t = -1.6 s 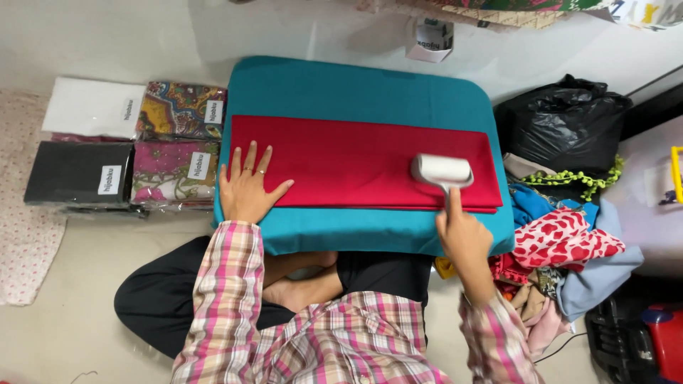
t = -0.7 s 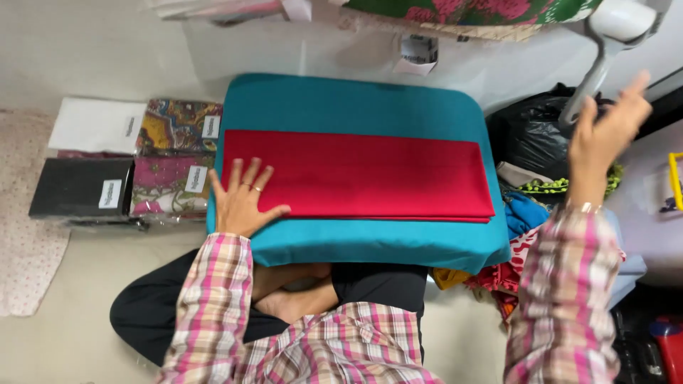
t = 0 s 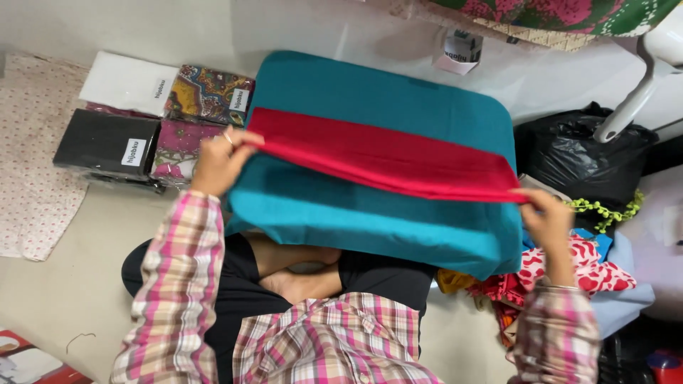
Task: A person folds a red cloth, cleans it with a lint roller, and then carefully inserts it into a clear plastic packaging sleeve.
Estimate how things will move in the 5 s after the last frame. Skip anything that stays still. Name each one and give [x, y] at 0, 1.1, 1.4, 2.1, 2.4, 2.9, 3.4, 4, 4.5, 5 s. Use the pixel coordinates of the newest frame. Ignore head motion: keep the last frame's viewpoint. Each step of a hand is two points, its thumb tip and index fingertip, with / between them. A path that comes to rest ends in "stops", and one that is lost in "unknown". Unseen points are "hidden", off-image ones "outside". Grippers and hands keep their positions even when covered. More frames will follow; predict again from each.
red cloth: [382, 160] [373, 180] [325, 174] [325, 166] [327, 164] [336, 170] [337, 168] [417, 119] [398, 169] [398, 169]
white lint roller with grey handle: [660, 66] [660, 66] [660, 66] [660, 66] [660, 66] [660, 66] [660, 66] [660, 66] [660, 66] [680, 59]
left hand: [253, 147]/[261, 145] [410, 200]/[411, 170] [318, 153]/[328, 147] [277, 127]/[285, 127] [285, 134]/[283, 125] [286, 137]/[280, 127] [293, 157]/[269, 150] [343, 98]/[330, 92] [341, 160]/[334, 146] [340, 160]/[335, 163]
right hand: [521, 203]/[515, 191] [491, 205]/[493, 190] [349, 200]/[345, 145] [357, 218]/[375, 194] [383, 204]/[379, 186] [390, 181]/[392, 161] [374, 177]/[399, 156] [463, 162]/[496, 128] [611, 111]/[679, 101] [653, 92]/outside

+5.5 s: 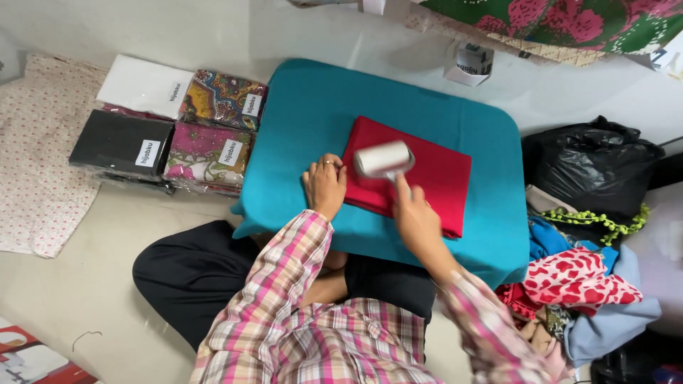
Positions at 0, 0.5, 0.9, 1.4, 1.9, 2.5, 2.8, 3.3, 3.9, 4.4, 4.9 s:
red cloth: [412, 179] [412, 179] [412, 179] [412, 179] [412, 179] [408, 175] [425, 152] [383, 168] stops
white lint roller with grey handle: [387, 169] [390, 204] [386, 147] [446, 178] [451, 217] [459, 215] [484, 220] [518, 219] [379, 136] [413, 193] [392, 165]
left hand: [346, 169]/[339, 169] [341, 175]/[344, 163] [349, 178]/[352, 167] [351, 180]/[352, 168] [364, 168]/[343, 154] [365, 164]/[350, 160] [411, 105]/[414, 103] [388, 213]/[398, 208] [379, 233]/[383, 228] [381, 229]/[386, 214] [387, 230]/[390, 210]
right hand: [399, 204]/[400, 174] [399, 238]/[402, 210] [391, 178]/[396, 155] [442, 211]/[451, 189] [447, 257]/[457, 232] [451, 258]/[461, 232] [481, 261]/[486, 237] [504, 260]/[515, 236] [375, 164]/[379, 143] [402, 206]/[406, 187] [383, 174]/[389, 163]

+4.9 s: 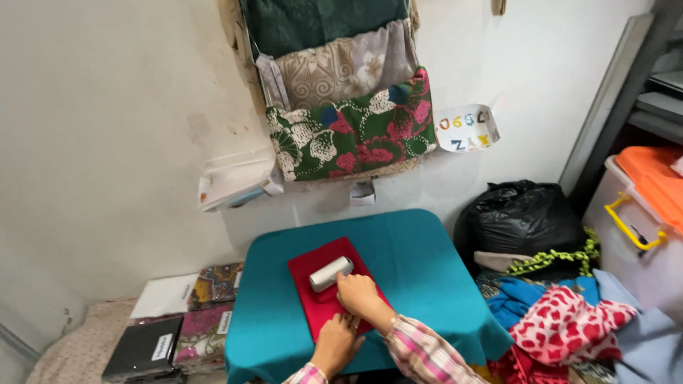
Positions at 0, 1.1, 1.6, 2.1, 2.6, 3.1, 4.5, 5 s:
red cloth: [331, 290] [331, 290] [331, 290] [331, 290] [331, 290] [331, 286] [328, 270] [330, 270]
white lint roller with grey handle: [333, 277] [349, 307] [346, 279] [480, 136] [455, 155] stops
left hand: [364, 338]/[358, 318] [322, 305]/[314, 289] [332, 309]/[317, 290] [354, 360]/[348, 318] [336, 340]/[338, 324] [329, 341]/[330, 317] [294, 269]/[291, 263] [318, 270]/[307, 261]
right hand: [341, 290]/[343, 279] [369, 335]/[365, 310] [367, 306]/[359, 281] [485, 156]/[492, 137] [425, 256]/[408, 234] [376, 309]/[361, 290] [345, 246]/[354, 248] [334, 247]/[341, 245]

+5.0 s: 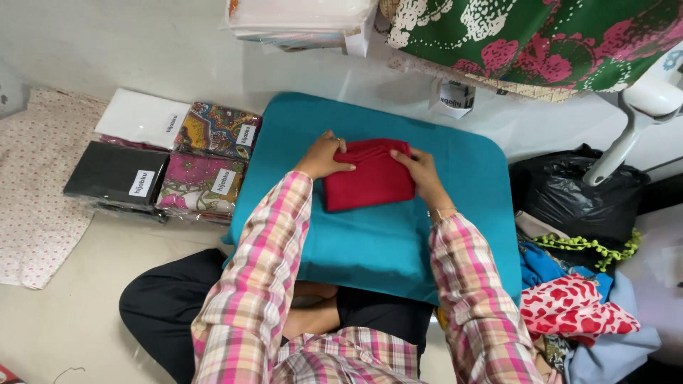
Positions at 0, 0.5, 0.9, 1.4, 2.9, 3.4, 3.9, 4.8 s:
red cloth: [368, 175] [421, 234] stops
left hand: [355, 169]/[344, 153] [395, 218]/[378, 211] [389, 217]/[375, 201] [330, 32]/outside unknown
right hand: [386, 152]/[392, 150] [446, 196]/[448, 201] [439, 199]/[450, 198] [393, 231]/[399, 203] [393, 229]/[399, 202] unknown

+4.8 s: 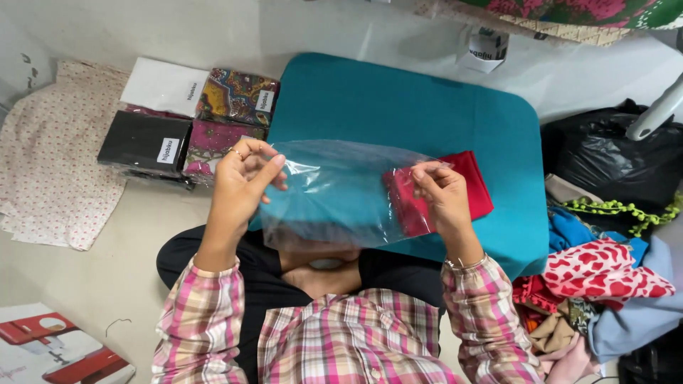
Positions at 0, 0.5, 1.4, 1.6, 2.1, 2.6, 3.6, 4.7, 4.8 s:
red cloth: [438, 194] [438, 194] [434, 196] [438, 196] [456, 203] [448, 195] [447, 199] [428, 207] [417, 221]
clear plastic sleeve: [344, 195] [358, 175] [330, 167] [324, 150] [324, 150] [324, 150] [324, 150] [327, 158] [327, 159]
left hand: [285, 158]/[273, 157] [296, 143]/[290, 141] [347, 178]/[353, 149] [406, 173]/[400, 150] [427, 201]/[428, 174] [427, 182]/[426, 158] [413, 184]/[424, 169] [335, 203]/[335, 203] [334, 204]/[338, 202]
right hand: [416, 171]/[416, 168] [430, 167]/[425, 162] [432, 175]/[435, 156] [433, 172]/[438, 158] [482, 201]/[482, 185] [485, 207]/[490, 182] [458, 202]/[457, 202] [440, 220]/[435, 210] [423, 231]/[418, 221]

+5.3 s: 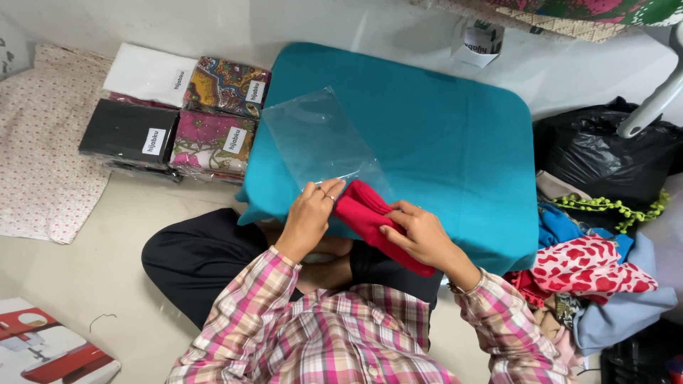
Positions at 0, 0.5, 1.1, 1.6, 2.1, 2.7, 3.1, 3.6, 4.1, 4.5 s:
red cloth: [382, 225] [373, 216] [358, 202] [367, 192] [365, 194] [384, 190] [378, 193] [369, 182] [368, 179] [352, 166]
clear plastic sleeve: [323, 147] [314, 153] [311, 154] [335, 123] [327, 126] [335, 120] [343, 152] [351, 159] [351, 161] [345, 161]
left hand: [322, 213]/[342, 184] [352, 201]/[351, 190] [350, 181]/[314, 160] [362, 162]/[350, 158] [367, 169]/[354, 160] [374, 170]/[362, 160] [378, 188]/[370, 185] [378, 188]/[372, 187] [382, 191]/[373, 187] [382, 192]/[375, 183]
right hand: [383, 228]/[383, 225] [374, 221]/[376, 212] [361, 210]/[365, 202] [388, 184]/[387, 176] [366, 183]/[370, 159] [411, 207]/[415, 195] [405, 196]/[409, 192] [397, 195]/[398, 192] [394, 196]/[393, 194] [380, 176]/[382, 171]

